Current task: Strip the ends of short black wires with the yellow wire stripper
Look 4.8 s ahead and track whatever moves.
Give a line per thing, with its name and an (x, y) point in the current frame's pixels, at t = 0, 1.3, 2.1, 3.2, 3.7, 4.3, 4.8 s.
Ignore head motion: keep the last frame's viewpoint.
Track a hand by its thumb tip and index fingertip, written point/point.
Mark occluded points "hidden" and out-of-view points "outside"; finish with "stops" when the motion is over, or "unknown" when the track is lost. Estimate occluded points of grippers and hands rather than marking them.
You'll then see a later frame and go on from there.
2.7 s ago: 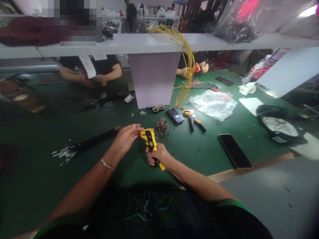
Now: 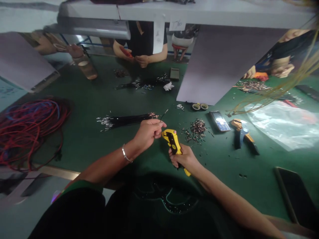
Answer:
yellow and black wire stripper: (174, 145) (180, 147) (193, 153) (169, 165) stops
short black wire: (160, 119) (159, 117) (165, 122) (150, 111) (160, 120) (163, 122) (155, 119)
left hand: (166, 123)/(166, 127) (161, 122)/(163, 124) (166, 125)/(166, 128) (154, 113)/(157, 116) (164, 121)/(167, 125) (167, 126)/(169, 130) (159, 123)/(160, 125)
right hand: (173, 159)/(172, 152) (180, 165)/(177, 157) (198, 174)/(191, 166) (174, 170)/(171, 162) (173, 145)/(170, 141) (175, 142)/(171, 144) (177, 138)/(176, 141)

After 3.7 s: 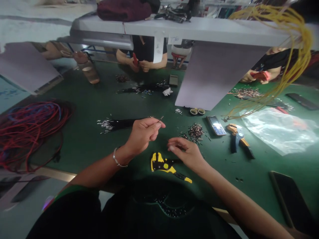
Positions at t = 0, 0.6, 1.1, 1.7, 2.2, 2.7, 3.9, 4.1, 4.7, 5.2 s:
yellow and black wire stripper: (167, 167) (167, 167) (167, 167) (167, 167) (167, 167) (167, 167) (167, 167) (167, 167) (167, 166) (183, 144)
short black wire: (158, 122) (160, 125) (153, 122) (158, 125) (156, 125) (154, 138) (160, 141) (159, 142) (145, 141) (143, 137)
left hand: (161, 124)/(164, 128) (165, 129)/(166, 132) (157, 125)/(158, 128) (161, 128)/(163, 131) (162, 129)/(165, 128) (167, 141)/(166, 144) (167, 141)/(166, 143) (167, 142)/(166, 144) (161, 133)/(161, 136) (157, 127)/(158, 129)
right hand: (170, 147)/(168, 143) (173, 144)/(168, 147) (174, 141)/(174, 144) (167, 147)/(164, 146) (171, 144)/(166, 145) (173, 143)/(168, 143) (172, 142)/(170, 142) (171, 141)/(170, 142) (170, 173)/(166, 161) (191, 148)/(180, 146)

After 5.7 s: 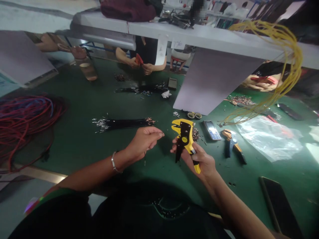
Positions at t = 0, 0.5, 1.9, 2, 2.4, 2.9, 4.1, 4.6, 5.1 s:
yellow and black wire stripper: (185, 140) (180, 144) (175, 147) (174, 147) (174, 147) (174, 147) (175, 148) (179, 145) (184, 143)
short black wire: (148, 145) (151, 149) (158, 154) (157, 154) (157, 155) (158, 155) (163, 148) stops
left hand: (163, 134)/(163, 136) (165, 139)/(166, 141) (169, 146)/(170, 148) (168, 146)/(169, 149) (167, 147)/(169, 149) (168, 148)/(169, 150) (172, 149)/(169, 155) (170, 139)/(170, 147) (165, 141)/(168, 136)
right hand: (192, 158)/(179, 141) (178, 160)/(174, 146) (171, 158)/(169, 155) (171, 158)/(169, 155) (168, 155)/(170, 156) (168, 155)/(173, 156) (176, 156)/(175, 153) (176, 154)/(176, 152) (177, 153)/(179, 151)

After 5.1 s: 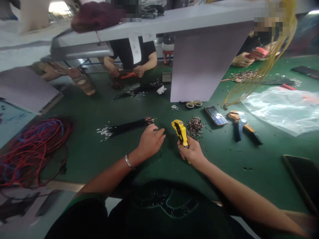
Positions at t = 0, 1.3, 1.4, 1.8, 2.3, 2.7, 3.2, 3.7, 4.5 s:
yellow and black wire stripper: (181, 135) (173, 140) (173, 140) (170, 141) (167, 141) (165, 142) (164, 142) (169, 136) (180, 135)
short black wire: (161, 143) (162, 128) (163, 128) (160, 129) (156, 131) (154, 130) (154, 133) (146, 128) (143, 123)
left hand: (164, 136)/(166, 131) (166, 132)/(170, 134) (166, 132)/(169, 135) (163, 131)/(165, 134) (160, 130)/(159, 134) (158, 131)/(158, 134) (159, 134)/(157, 137) (153, 130)/(152, 131) (146, 123)/(148, 122)
right hand: (178, 146)/(179, 144) (172, 153)/(172, 148) (172, 153)/(171, 149) (170, 154)/(169, 149) (166, 153)/(168, 150) (166, 154)/(168, 151) (165, 154)/(167, 151) (172, 148)/(175, 145) (178, 146)/(172, 137)

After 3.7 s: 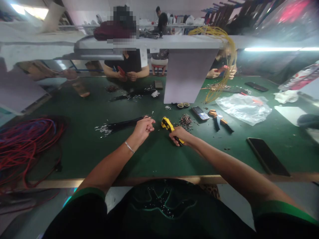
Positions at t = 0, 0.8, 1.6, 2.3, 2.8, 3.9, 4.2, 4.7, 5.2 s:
yellow and black wire stripper: (169, 127) (180, 124) (185, 111) (190, 107) (192, 110) (181, 121) (178, 124) stops
short black wire: (151, 120) (150, 114) (157, 111) (154, 119) (164, 128) (168, 130) (166, 132) stops
left hand: (156, 122)/(156, 123) (153, 114)/(154, 113) (158, 113)/(159, 110) (159, 118)/(163, 118) (172, 125)/(173, 128) (173, 123)/(176, 126) (173, 123)/(177, 125) (170, 127)/(171, 130) (171, 126)/(171, 131)
right hand: (173, 138)/(175, 135) (178, 133)/(174, 127) (180, 123)/(177, 115) (187, 122)/(180, 114) (189, 125)/(183, 117) (179, 133)/(178, 130) (180, 132)/(177, 123) (181, 132)/(179, 119) (180, 133)/(179, 121)

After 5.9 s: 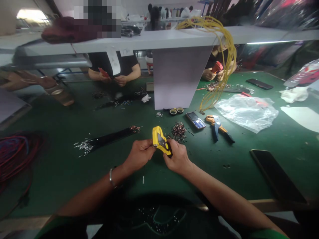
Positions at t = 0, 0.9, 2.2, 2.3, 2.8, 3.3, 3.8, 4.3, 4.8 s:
yellow and black wire stripper: (162, 143) (164, 140) (169, 136) (168, 137) (167, 140) stops
short black wire: (146, 157) (151, 153) (140, 131) (139, 132) (137, 138) stops
left hand: (156, 147)/(152, 157) (159, 145)/(160, 150) (145, 131)/(147, 130) (145, 132)/(147, 131) (145, 134)/(147, 134) (145, 134)/(147, 134) stops
right hand: (166, 152)/(164, 144) (166, 149)/(166, 146) (168, 151)/(162, 144) (168, 153)/(161, 145) (167, 157)/(161, 148) (168, 158)/(159, 148) stops

